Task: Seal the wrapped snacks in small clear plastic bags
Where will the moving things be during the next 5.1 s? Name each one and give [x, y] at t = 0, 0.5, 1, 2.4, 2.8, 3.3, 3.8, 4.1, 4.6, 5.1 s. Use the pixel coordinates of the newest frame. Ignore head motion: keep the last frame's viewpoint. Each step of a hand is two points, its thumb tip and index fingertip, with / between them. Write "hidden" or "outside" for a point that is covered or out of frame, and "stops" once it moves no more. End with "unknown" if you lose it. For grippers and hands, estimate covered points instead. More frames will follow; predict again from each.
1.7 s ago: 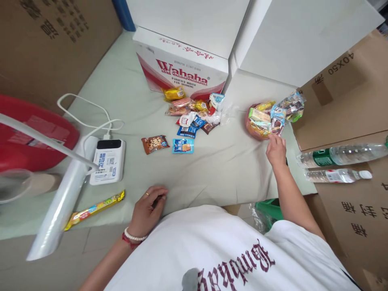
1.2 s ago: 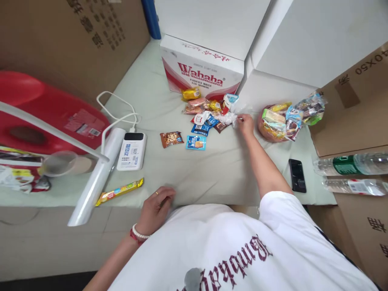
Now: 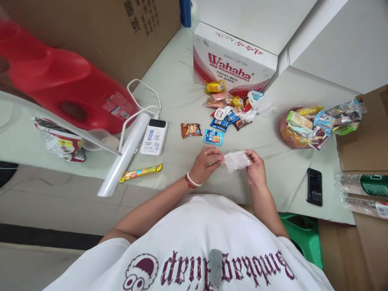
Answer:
clear plastic bag: [236, 161] [237, 163] [220, 173] [217, 163] [219, 163] [223, 166] [228, 169] [232, 164] [232, 166] [220, 166]
left hand: [224, 160]/[226, 162] [226, 162]/[225, 160] [217, 151]/[213, 154] [210, 154]/[205, 160] [204, 154]/[202, 157] [216, 155]/[216, 158] [204, 154]/[202, 158] [232, 169]/[227, 159] [220, 157]/[220, 158] [212, 153]/[213, 158]
right hand: [241, 156]/[242, 154] [238, 158]/[239, 156] [233, 172]/[233, 170] [231, 165]/[231, 170] [237, 166]/[238, 170] [242, 166]/[244, 171] [247, 166]/[248, 170] [237, 170]/[242, 176] [236, 177]/[236, 167] [220, 166]/[225, 156]

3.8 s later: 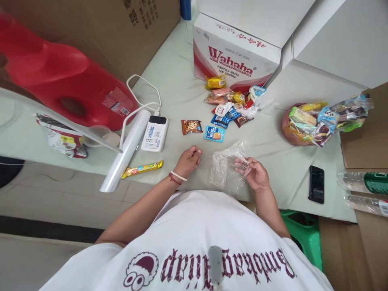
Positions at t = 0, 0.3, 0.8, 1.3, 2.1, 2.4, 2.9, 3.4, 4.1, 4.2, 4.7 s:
clear plastic bag: [229, 166] [232, 161] [233, 163] [221, 163] [227, 161] [222, 164] [220, 168] [224, 162] [223, 156] [225, 155] [237, 161]
left hand: [205, 151]/[202, 155] [232, 166]/[227, 156] [221, 154]/[220, 155] [213, 150]/[214, 155] [215, 148]/[211, 154] [198, 137]/[201, 150] [197, 143]/[198, 150] [199, 148]/[197, 153] [206, 146]/[200, 151] [201, 147]/[196, 150] [214, 163]/[217, 147]
right hand: [248, 163]/[249, 167] [238, 167]/[242, 173] [236, 174]/[236, 164] [221, 163]/[225, 153] [251, 153]/[241, 154] [252, 154]/[244, 155] [248, 156]/[241, 162] [252, 174]/[241, 164] [248, 150]/[248, 155] [249, 155]/[249, 161] [258, 158]/[259, 162]

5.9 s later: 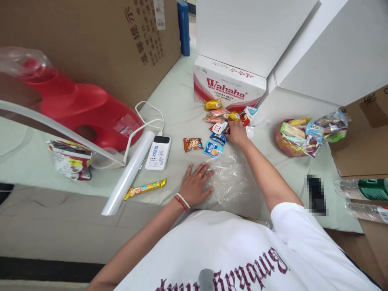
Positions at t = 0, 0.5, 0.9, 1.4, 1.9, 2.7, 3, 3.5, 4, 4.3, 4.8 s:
clear plastic bag: [229, 179] [229, 179] [229, 179] [229, 179] [229, 179] [228, 180] [228, 173] [226, 173] [219, 182] [233, 179] [231, 178]
dark brown snack packet: [243, 145] [242, 142] [254, 142] [229, 176] [225, 179] [229, 179] [229, 179] [229, 179] [226, 178] [233, 178] [231, 177]
dark blue snack packet: [227, 130] [236, 141] [248, 141] [221, 176] [222, 178] [231, 185] [231, 185] [231, 185] hidden hidden hidden
right hand: [226, 134]/[228, 123] [238, 144]/[242, 141] [248, 148]/[248, 140] [226, 185]/[225, 167] [226, 185]/[220, 173] [249, 204]/[244, 205] [249, 177]/[248, 179] [226, 162]/[226, 156] [232, 188]/[219, 184] [234, 191]/[226, 188] [240, 181]/[234, 179]

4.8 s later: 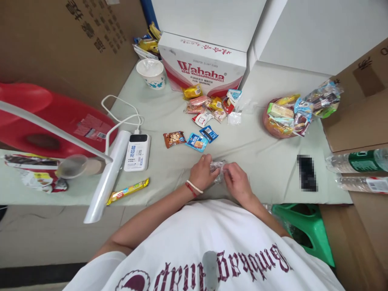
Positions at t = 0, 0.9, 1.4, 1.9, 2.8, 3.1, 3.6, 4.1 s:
clear plastic bag: [218, 170] [287, 110] stops
clear plastic bag: [235, 118] [235, 118] [235, 118] [235, 118] [223, 140] [219, 161] [210, 149] [213, 157]
long yellow snack stick: [129, 191] [129, 191] [135, 188] [191, 142] [191, 123] stops
left hand: [215, 168]/[212, 163] [192, 180]/[190, 178] [126, 200]/[122, 187] [184, 143]/[178, 130] [200, 162]/[197, 156] [217, 161]/[213, 163] [204, 157]/[202, 160] [201, 156]/[201, 160]
right hand: [226, 172]/[220, 170] [295, 104]/[297, 109] [263, 135]/[264, 132] [254, 161]/[253, 159] [221, 141]/[224, 144] [228, 162]/[230, 164] [229, 154]/[229, 158] [216, 157]/[217, 162]

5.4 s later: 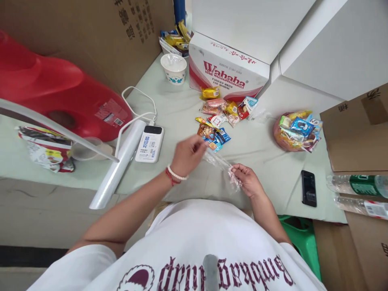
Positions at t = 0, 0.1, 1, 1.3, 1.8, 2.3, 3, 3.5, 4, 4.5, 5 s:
clear plastic bag: [222, 166] [218, 163] [220, 167] [224, 166] [228, 168] [230, 165] [227, 166] [230, 172] [223, 174] stops
brown peanut snack packet: [206, 131] [206, 131] [206, 131] [206, 131] [206, 131] [206, 131] [206, 131] [206, 131] [206, 131] [206, 131] [213, 143]
left hand: [207, 142]/[203, 149] [223, 162]/[215, 173] [210, 164]/[206, 165] [223, 170]/[223, 170] [233, 159]/[229, 164] [223, 156]/[215, 158] [211, 163]/[216, 160] [209, 181]/[214, 160] [197, 194]/[206, 164] [199, 194]/[206, 164] [198, 188]/[206, 159]
right hand: [232, 169]/[232, 171] [229, 172]/[228, 172] [234, 165]/[232, 168] [230, 167]/[232, 168] [233, 170]/[233, 169] [244, 166]/[243, 167] [249, 173]/[246, 173] [250, 173]/[245, 167] [232, 145]/[233, 141] [221, 136]/[223, 128] [221, 150]/[219, 137]

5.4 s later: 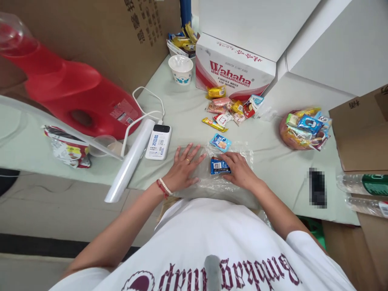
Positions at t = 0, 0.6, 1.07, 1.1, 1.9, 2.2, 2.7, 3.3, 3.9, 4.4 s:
clear plastic bag: [227, 170] [222, 167] [223, 166] [222, 165] [221, 163] [220, 160] [215, 161] [205, 160] [198, 163] [203, 162]
dark blue snack packet: [219, 166] [218, 166] [218, 166] [218, 166] [218, 166] [218, 166] [214, 165] [209, 164] [200, 163] [205, 162]
brown peanut snack packet: [218, 162] [210, 159] [210, 159] [210, 159] [210, 159] [210, 159] [206, 161] [202, 158] hidden hidden
left hand: [196, 176]/[206, 156] [198, 175]/[198, 176] [203, 159]/[197, 147] [204, 158]/[198, 145] [198, 152]/[200, 148] [196, 159]/[206, 149] [199, 178]/[203, 163] [188, 166]/[187, 166] [180, 160]/[183, 162] [177, 161]/[179, 164]
right hand: [223, 174]/[218, 157] [239, 176]/[233, 175] [227, 145]/[224, 140] [223, 145]/[220, 138] [218, 144]/[217, 144] [227, 179]/[231, 170] [215, 158]/[208, 159] [210, 153]/[206, 152] [198, 172]/[190, 155] [204, 162]/[196, 149]

